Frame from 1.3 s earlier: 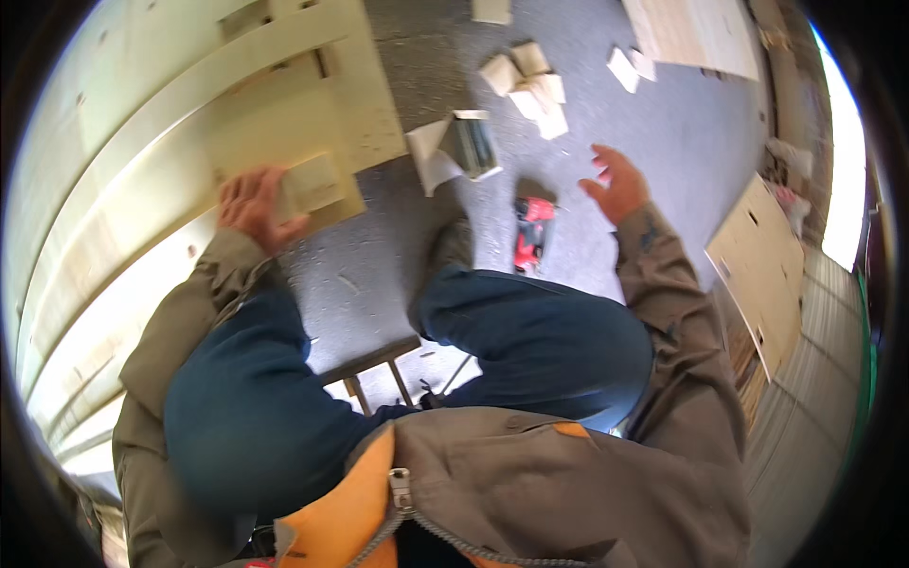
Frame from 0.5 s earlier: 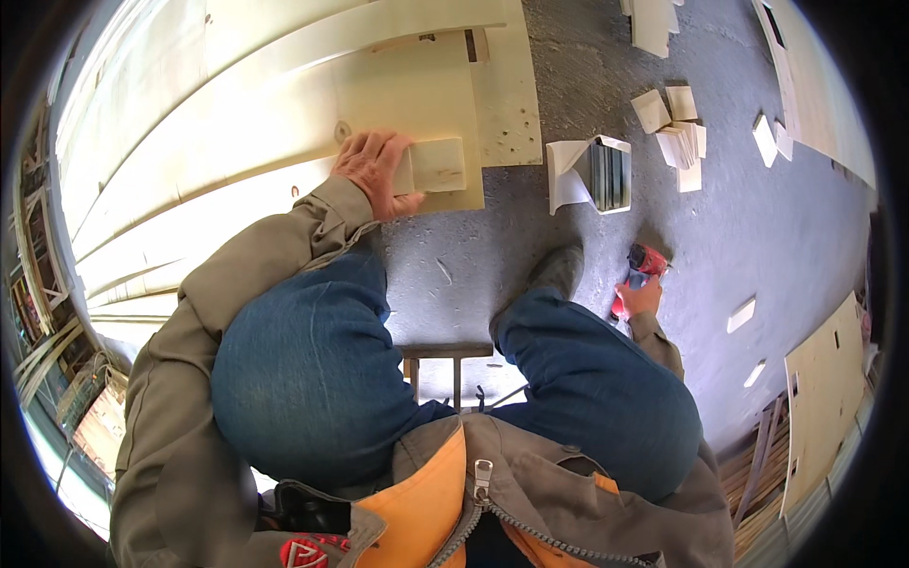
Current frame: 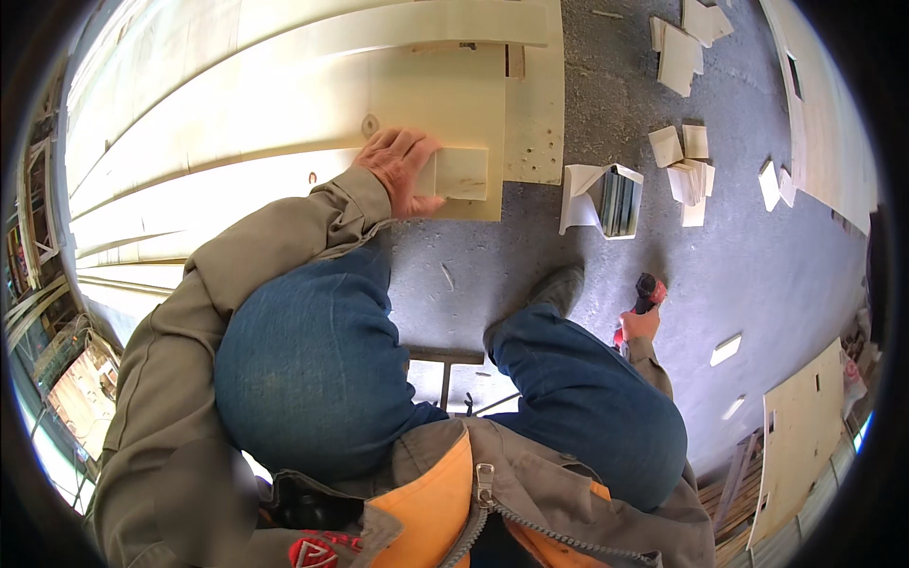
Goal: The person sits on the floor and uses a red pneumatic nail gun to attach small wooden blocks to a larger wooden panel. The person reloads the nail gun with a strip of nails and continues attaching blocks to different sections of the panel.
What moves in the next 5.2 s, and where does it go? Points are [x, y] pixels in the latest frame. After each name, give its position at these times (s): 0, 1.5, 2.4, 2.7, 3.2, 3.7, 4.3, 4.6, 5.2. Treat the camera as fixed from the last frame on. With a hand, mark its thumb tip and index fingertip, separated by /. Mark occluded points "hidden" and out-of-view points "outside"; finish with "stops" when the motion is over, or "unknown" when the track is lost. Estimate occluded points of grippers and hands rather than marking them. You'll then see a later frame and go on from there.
red pneumatic nail gun: [643, 301] [448, 242] [441, 241] [442, 243] [444, 243] [478, 244] [456, 205] [454, 199] [443, 195]
right hand: [627, 315]/[641, 307] [431, 283]/[449, 251] [424, 279]/[440, 252] [426, 285]/[443, 248] [429, 283]/[446, 246] [452, 284]/[467, 257] [437, 247]/[451, 221] [436, 244]/[448, 217] [434, 247]/[444, 208]

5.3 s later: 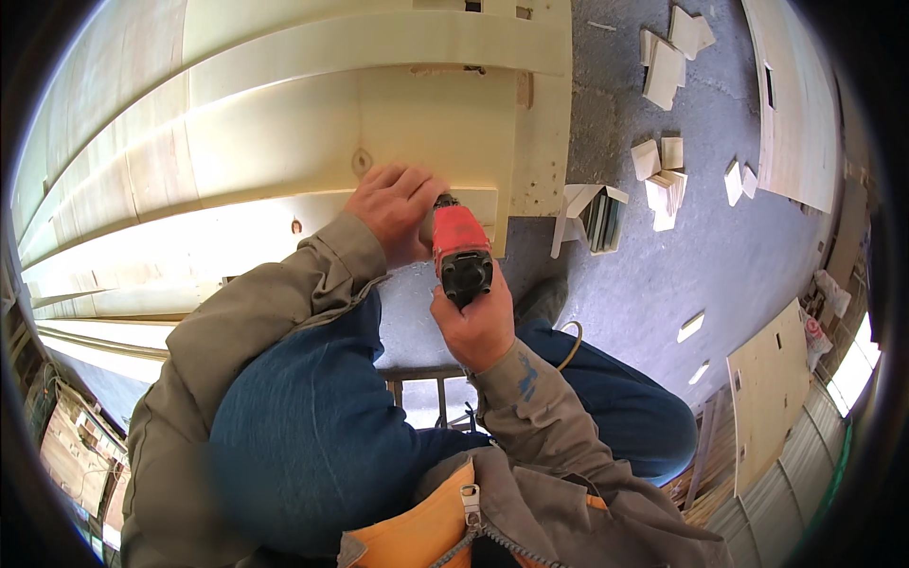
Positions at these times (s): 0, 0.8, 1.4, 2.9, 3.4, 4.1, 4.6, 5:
red pneumatic nail gun: [462, 253] [463, 260] [461, 270] [464, 281] [462, 280] [461, 278] [461, 285] [458, 286]
left hand: [433, 231]/[444, 187] [436, 234]/[443, 186] [432, 230]/[442, 177] [418, 238]/[421, 177] [413, 237]/[419, 178] unknown
right hand: [442, 297]/[451, 255] [440, 305]/[453, 259] [438, 310]/[450, 270] [438, 314]/[449, 283] [437, 314]/[449, 284] [436, 316]/[449, 281] [435, 322]/[449, 287] [431, 328]/[448, 286]

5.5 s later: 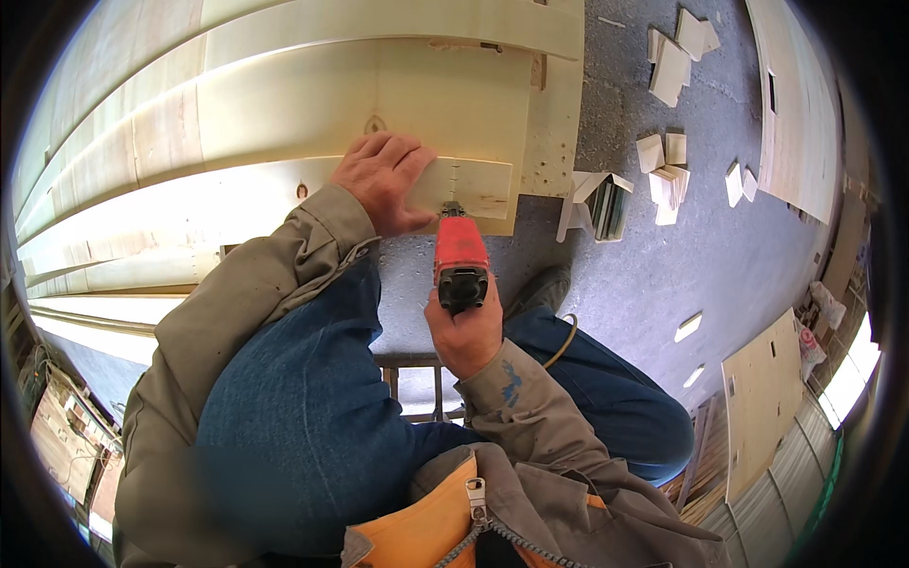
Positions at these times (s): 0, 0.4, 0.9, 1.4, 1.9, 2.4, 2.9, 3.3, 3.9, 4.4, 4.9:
red pneumatic nail gun: [460, 263] [463, 262] [475, 282] [555, 296] [560, 309] [566, 297] [549, 272] [530, 263] [485, 235] [471, 221] [469, 216]
long plywood strip: [286, 193] [286, 193] [286, 193] [258, 202] [248, 232] [227, 179] [234, 158] [241, 176] [257, 172] stops
left hand: [422, 210]/[432, 152] [426, 215]/[431, 151] [423, 210]/[432, 149] [378, 227]/[389, 147] [353, 236]/[380, 203] [356, 170]/[360, 130] [347, 176]/[371, 117] [353, 199]/[371, 144] [398, 198]/[417, 149] stops
right hand: [435, 296]/[452, 267] [430, 306]/[455, 260] [444, 315]/[460, 284] [524, 316]/[535, 283] [532, 320]/[543, 289] [539, 302]/[548, 276] [524, 284]/[531, 257] [497, 286]/[504, 250] [448, 278]/[465, 244] [435, 261]/[450, 227] [434, 254]/[450, 217]

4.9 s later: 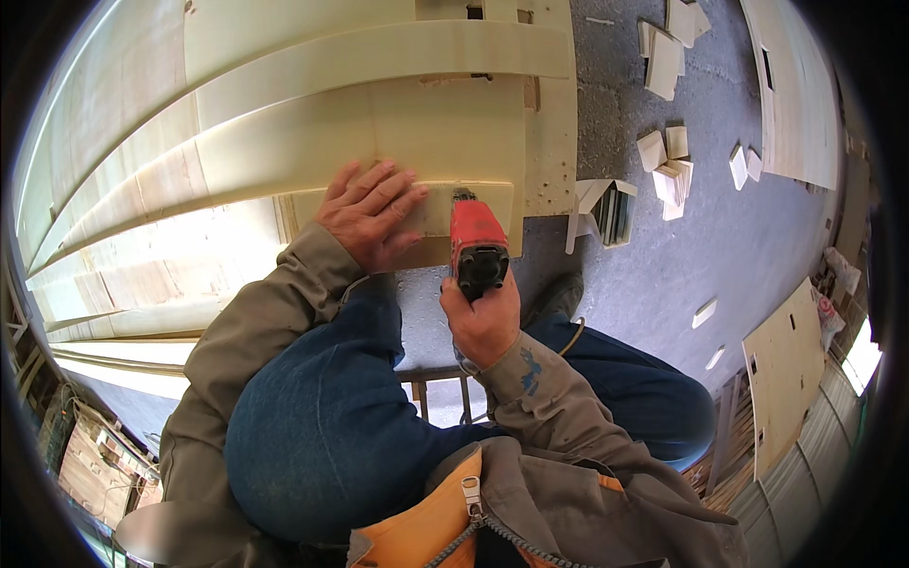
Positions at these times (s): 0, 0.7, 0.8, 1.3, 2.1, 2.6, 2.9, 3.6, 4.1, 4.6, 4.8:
red pneumatic nail gun: [479, 247] [480, 245] [478, 245] [476, 257] [477, 256] [480, 265] [477, 265] [476, 265] [477, 271] stops
right hand: [449, 287]/[461, 250] [448, 284]/[461, 246] [448, 285]/[461, 247] [446, 296]/[460, 258] [451, 297]/[464, 254] [453, 305]/[466, 265] [451, 306]/[466, 265] [452, 306]/[466, 262] [452, 310]/[465, 268] stops

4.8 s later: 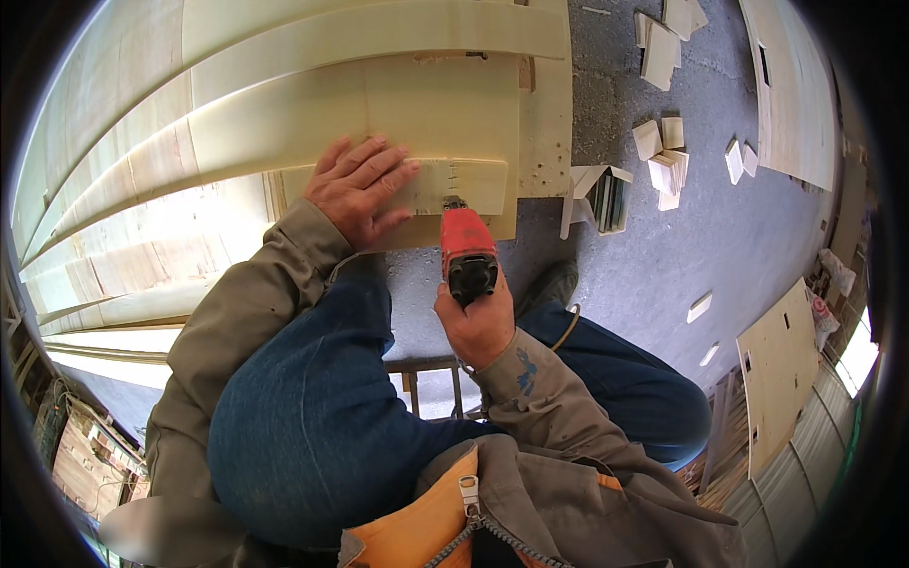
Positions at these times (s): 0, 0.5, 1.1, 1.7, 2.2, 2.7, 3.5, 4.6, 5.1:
red pneumatic nail gun: [469, 254] [468, 255] [467, 254] [467, 262] [466, 267] [464, 268] [462, 267] [464, 292] [554, 314]
right hand: [443, 295]/[457, 253] [444, 297]/[455, 254] [442, 298]/[459, 254] [444, 305]/[455, 262] [444, 301]/[454, 269] [443, 301]/[454, 273] [437, 308]/[456, 264] [441, 332]/[452, 297] [522, 336]/[532, 300]

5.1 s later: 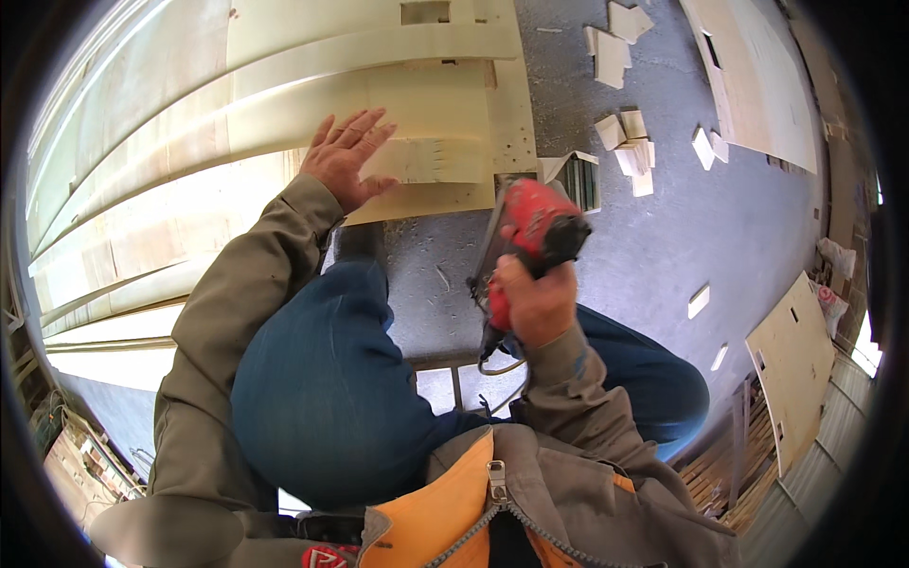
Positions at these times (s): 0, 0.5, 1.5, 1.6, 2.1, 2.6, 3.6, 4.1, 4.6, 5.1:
red pneumatic nail gun: [530, 244] [725, 332] [616, 337] [613, 341] [619, 343] [645, 347] [644, 367] [636, 367] [647, 369] [711, 411]
left hand: [387, 177]/[388, 130] [298, 151]/[289, 86] [568, 382]/[545, 338] [556, 369]/[542, 324] [560, 360]/[564, 326] [592, 368]/[597, 340] [582, 389]/[545, 391] [573, 391]/[535, 385] [571, 399]/[535, 384] [594, 466]/[583, 443]
right hand: [503, 266]/[509, 236] [752, 333]/[749, 296] [625, 335]/[603, 323] [631, 336]/[611, 325] [634, 334]/[616, 325] [656, 340]/[635, 328] [655, 364]/[642, 348] [644, 372]/[631, 357] [664, 363]/[647, 344] [737, 395]/[722, 371]

